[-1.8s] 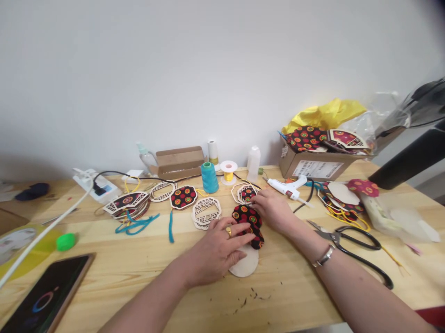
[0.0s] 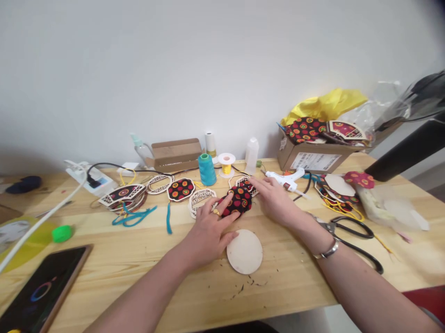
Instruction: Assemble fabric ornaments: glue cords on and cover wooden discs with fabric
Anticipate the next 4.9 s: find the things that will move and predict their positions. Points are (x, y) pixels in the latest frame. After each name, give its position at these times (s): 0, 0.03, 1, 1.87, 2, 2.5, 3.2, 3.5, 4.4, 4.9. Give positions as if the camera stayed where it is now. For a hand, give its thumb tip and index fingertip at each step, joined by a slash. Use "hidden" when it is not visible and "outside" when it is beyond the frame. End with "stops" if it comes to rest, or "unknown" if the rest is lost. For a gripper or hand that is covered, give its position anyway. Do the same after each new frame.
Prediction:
wooden lattice ornament backed with patterned fabric: (245, 185) (246, 184) (251, 185) (238, 206) (238, 206) (256, 180) (229, 200) (226, 202) (237, 205) (236, 206)
thin wooden outline frame: (238, 183) (238, 183) hidden (230, 207) (230, 207) (232, 207) (228, 208) (226, 207) (238, 208) (239, 210)
round black patterned fabric piece: (238, 201) (238, 200) (233, 208) (237, 216) (238, 218) (242, 226) stops
round black patterned fabric piece: (227, 207) (227, 206) hidden hidden hidden (233, 198) stops
left hand: (234, 229)/(239, 215) (234, 230)/(239, 215) (228, 219)/(234, 222) (230, 207)/(232, 199) (229, 207)/(231, 198) (222, 202)/(225, 198) (215, 196)/(224, 200) (222, 202)/(226, 196) (228, 206)/(228, 202) (228, 206)/(228, 201)
right hand: (263, 194)/(246, 181) (264, 195)/(244, 181) (257, 196)/(241, 188) (249, 196)/(243, 190) (247, 198)/(244, 193) (265, 180)/(264, 183) (253, 212)/(243, 209) (252, 215)/(238, 211) (248, 200)/(250, 206) (248, 199)/(250, 206)

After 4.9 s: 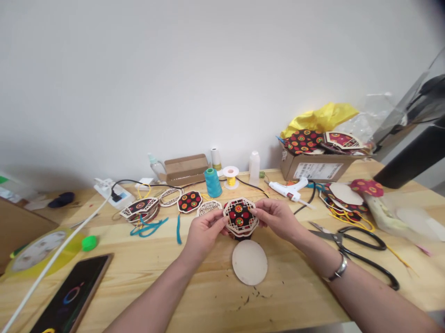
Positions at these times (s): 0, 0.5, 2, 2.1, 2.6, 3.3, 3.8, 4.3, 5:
wooden lattice ornament backed with patterned fabric: (240, 216) (239, 213) (242, 208) (242, 208) (241, 209) (193, 185) (172, 195) stops
thin wooden outline frame: (241, 219) (240, 219) (239, 217) (239, 216) (239, 211) (192, 187) (171, 197) (174, 194) (173, 198)
left hand: (232, 216)/(232, 211) (231, 215)/(229, 206) (230, 217)/(229, 224) (230, 217)/(229, 224) (231, 216)/(229, 223) (187, 193)/(186, 200) (165, 203)/(165, 206) (170, 201)/(174, 207) (231, 234)/(236, 232)

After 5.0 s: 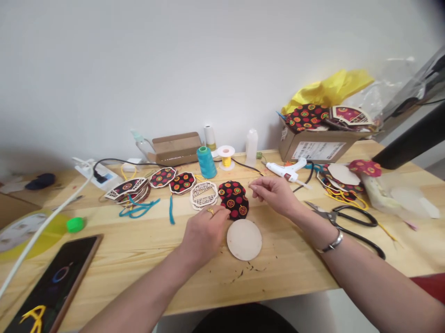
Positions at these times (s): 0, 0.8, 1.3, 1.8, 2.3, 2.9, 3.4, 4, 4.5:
round black patterned fabric piece: (235, 205) (234, 206) (234, 203) (228, 193) (216, 200) (222, 201) (234, 200) (230, 215) (233, 218)
left hand: (224, 214)/(230, 212) (226, 216)/(231, 213) (227, 214)/(232, 215) (215, 200)/(216, 203) (200, 199)/(208, 190) (209, 195)/(208, 191) (225, 217)/(235, 209) (229, 210)/(232, 204) (227, 210)/(231, 208)
right hand: (250, 185)/(249, 191) (243, 202)/(236, 202) (242, 203)/(240, 207) (251, 195)/(254, 200) (261, 263)/(247, 272) (250, 240)/(243, 244) (241, 204)/(243, 212) (242, 207)/(247, 217) (241, 208)/(245, 215)

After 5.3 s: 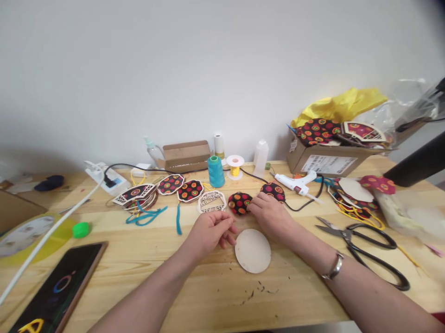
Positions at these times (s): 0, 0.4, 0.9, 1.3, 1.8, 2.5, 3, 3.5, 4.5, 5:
round black patterned fabric piece: (273, 192) (273, 192) (273, 192) (273, 192) (273, 192) (273, 192) (273, 192) (273, 192) (252, 178) (300, 251)
round black patterned fabric piece: (240, 203) (230, 225) (238, 246) (246, 243) (255, 248) (257, 251) (256, 249) (255, 245) (237, 290) (233, 288)
left hand: (240, 218)/(235, 224) (235, 212)/(239, 213) (246, 237)/(245, 231) (247, 237)/(247, 224) (246, 246)/(241, 229) (244, 249)/(243, 228) (244, 244)/(242, 228) (245, 234)/(239, 209) (243, 269)/(259, 270) (242, 267)/(259, 267)
right hand: (252, 210)/(250, 214) (251, 227)/(245, 227) (258, 229)/(263, 233) (257, 234)/(263, 240) (265, 236)/(268, 240) (266, 236)/(268, 240) (266, 237)/(268, 240) (264, 241)/(265, 241) (260, 186)/(259, 189) (303, 238)/(303, 257)

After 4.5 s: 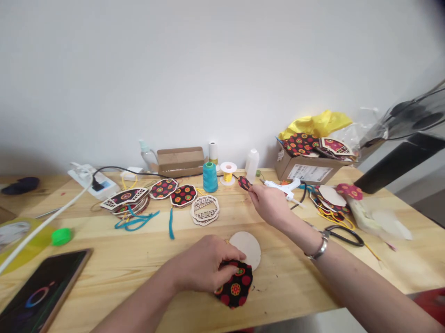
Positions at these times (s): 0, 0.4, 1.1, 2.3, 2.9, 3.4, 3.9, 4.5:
round black patterned fabric piece: (245, 184) (288, 249) outside (252, 201) stops
round black patterned fabric piece: (234, 283) (232, 281) (233, 278) (227, 217) (225, 218) (228, 223) (224, 226) (219, 265)
translucent glue bottle: (252, 166) (252, 166) (252, 166) (252, 166) (252, 167) (267, 169) (273, 220) (252, 248)
left hand: (237, 269)/(252, 270) (236, 267)/(251, 267) (234, 266)/(253, 267) (227, 216)/(228, 212) (225, 218)/(226, 218) (220, 223)/(228, 216) (220, 222)/(225, 215) (244, 243)/(251, 239)
right hand: (252, 192)/(252, 195) (290, 238)/(291, 255) (365, 320)/outside (291, 189)/(279, 186) (249, 171)/(256, 164) (260, 170)/(257, 167) (276, 216)/(263, 195) (258, 245)/(239, 200)

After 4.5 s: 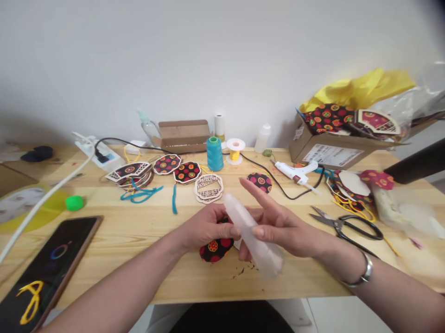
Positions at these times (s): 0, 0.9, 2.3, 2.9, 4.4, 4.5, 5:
round black patterned fabric piece: (216, 246) (216, 241) (233, 255) (233, 254) hidden hidden hidden
translucent glue bottle: (253, 235) (262, 231) (266, 202) (270, 201) (269, 200) (267, 201) (277, 196)
left hand: (244, 228)/(253, 223) (244, 229)/(246, 229) (252, 267)/(233, 259) (252, 267)/(233, 260) (246, 248)/(239, 247) (246, 248)/(238, 247) (244, 244)/(240, 241)
right hand: (261, 234)/(242, 182) (262, 235)/(247, 231) (254, 211)/(259, 210) (257, 210)/(262, 209) (255, 209)/(260, 208) (254, 210)/(258, 208) (264, 203)/(267, 205)

